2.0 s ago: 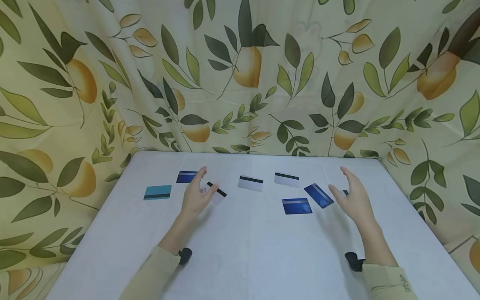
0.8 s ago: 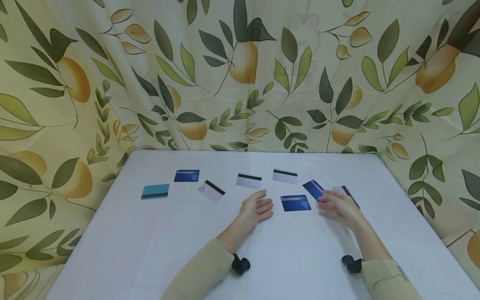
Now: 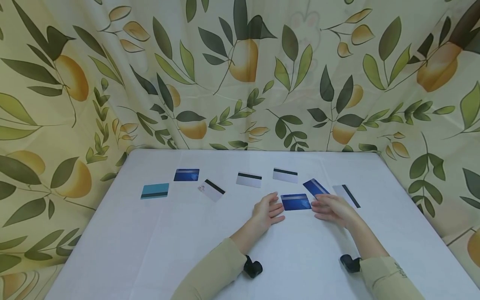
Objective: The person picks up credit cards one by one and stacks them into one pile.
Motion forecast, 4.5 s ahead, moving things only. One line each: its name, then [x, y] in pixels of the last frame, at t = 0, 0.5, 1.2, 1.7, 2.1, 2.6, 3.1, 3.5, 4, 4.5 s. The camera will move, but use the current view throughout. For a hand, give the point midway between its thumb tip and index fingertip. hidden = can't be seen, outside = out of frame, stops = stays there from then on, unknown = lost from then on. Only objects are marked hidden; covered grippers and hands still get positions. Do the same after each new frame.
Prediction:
dark blue credit card: [295, 202] [295, 202] [296, 201] [296, 202] [295, 202] [295, 203] [292, 202] [288, 200] [279, 200] [267, 203]
left hand: [286, 195] [285, 195] [286, 196] [285, 195] [286, 196] [286, 197] [286, 198] [283, 198] [274, 200] [262, 202]
right hand: [324, 196] [324, 196] [324, 197] [322, 198] [321, 199] [318, 201] [313, 202] [309, 202] [302, 202] [290, 204]

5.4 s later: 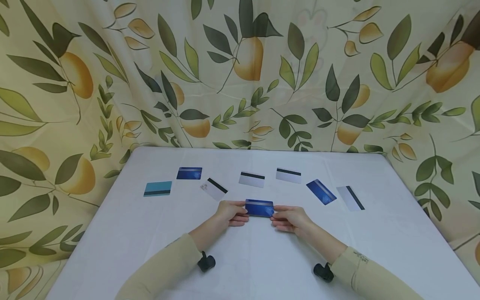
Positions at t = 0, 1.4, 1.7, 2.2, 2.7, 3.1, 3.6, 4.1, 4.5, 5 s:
right hand: [282, 210] [281, 209] [281, 209] [280, 208] [280, 209] [283, 207] [288, 189] [288, 182] [286, 179] [283, 178]

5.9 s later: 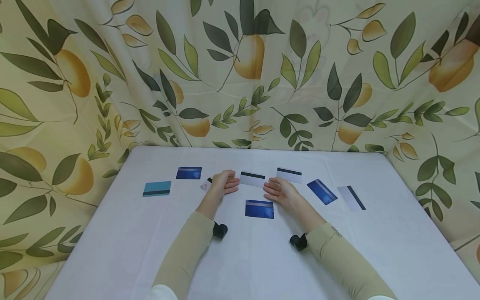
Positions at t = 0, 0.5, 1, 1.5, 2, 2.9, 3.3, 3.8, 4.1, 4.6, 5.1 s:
white card with black stripe: [252, 179] [252, 179] [252, 180] [252, 180] [253, 183] [255, 182] [258, 184] [260, 190] [261, 196] [261, 204] [261, 208]
left hand: [244, 173] [244, 174] [245, 174] [247, 175] [248, 178] [252, 183] [255, 184] [256, 190] [257, 197] [257, 205] [256, 209]
right hand: [280, 179] [280, 179] [281, 179] [280, 180] [280, 181] [277, 185] [279, 188] [283, 193] [284, 199] [284, 207] [282, 211]

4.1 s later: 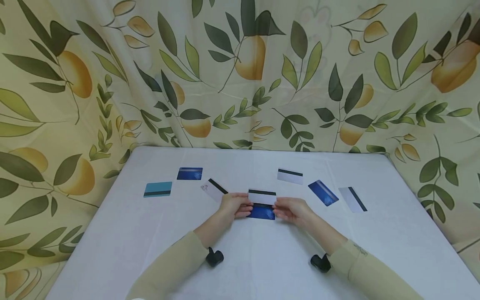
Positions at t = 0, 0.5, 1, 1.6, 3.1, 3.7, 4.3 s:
white card with black stripe: [262, 197] [262, 205] [262, 208] stops
left hand: [258, 197] [258, 206] [257, 209] [257, 210] [255, 211] [256, 211] [253, 207]
right hand: [284, 200] [284, 208] [283, 212] [283, 213] [281, 214] [282, 214] [281, 209]

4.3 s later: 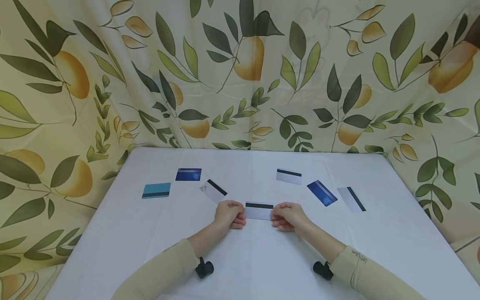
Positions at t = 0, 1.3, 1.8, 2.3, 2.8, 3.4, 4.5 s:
left hand: [252, 207] [204, 174] [204, 175] [204, 176] [205, 177] [207, 176] [209, 185]
right hand: [281, 210] [247, 197] [240, 195] stops

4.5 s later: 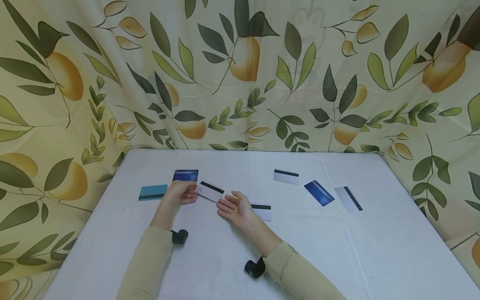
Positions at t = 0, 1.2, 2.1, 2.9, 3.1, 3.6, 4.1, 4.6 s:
pale pink card with black stripe: [210, 192] [217, 189] [240, 197] [258, 203] [259, 206] [259, 209] stops
left hand: [206, 186] [213, 189] [235, 197] [255, 205] [255, 207] stops
right hand: [237, 194] [235, 196] [260, 203] [279, 210] stops

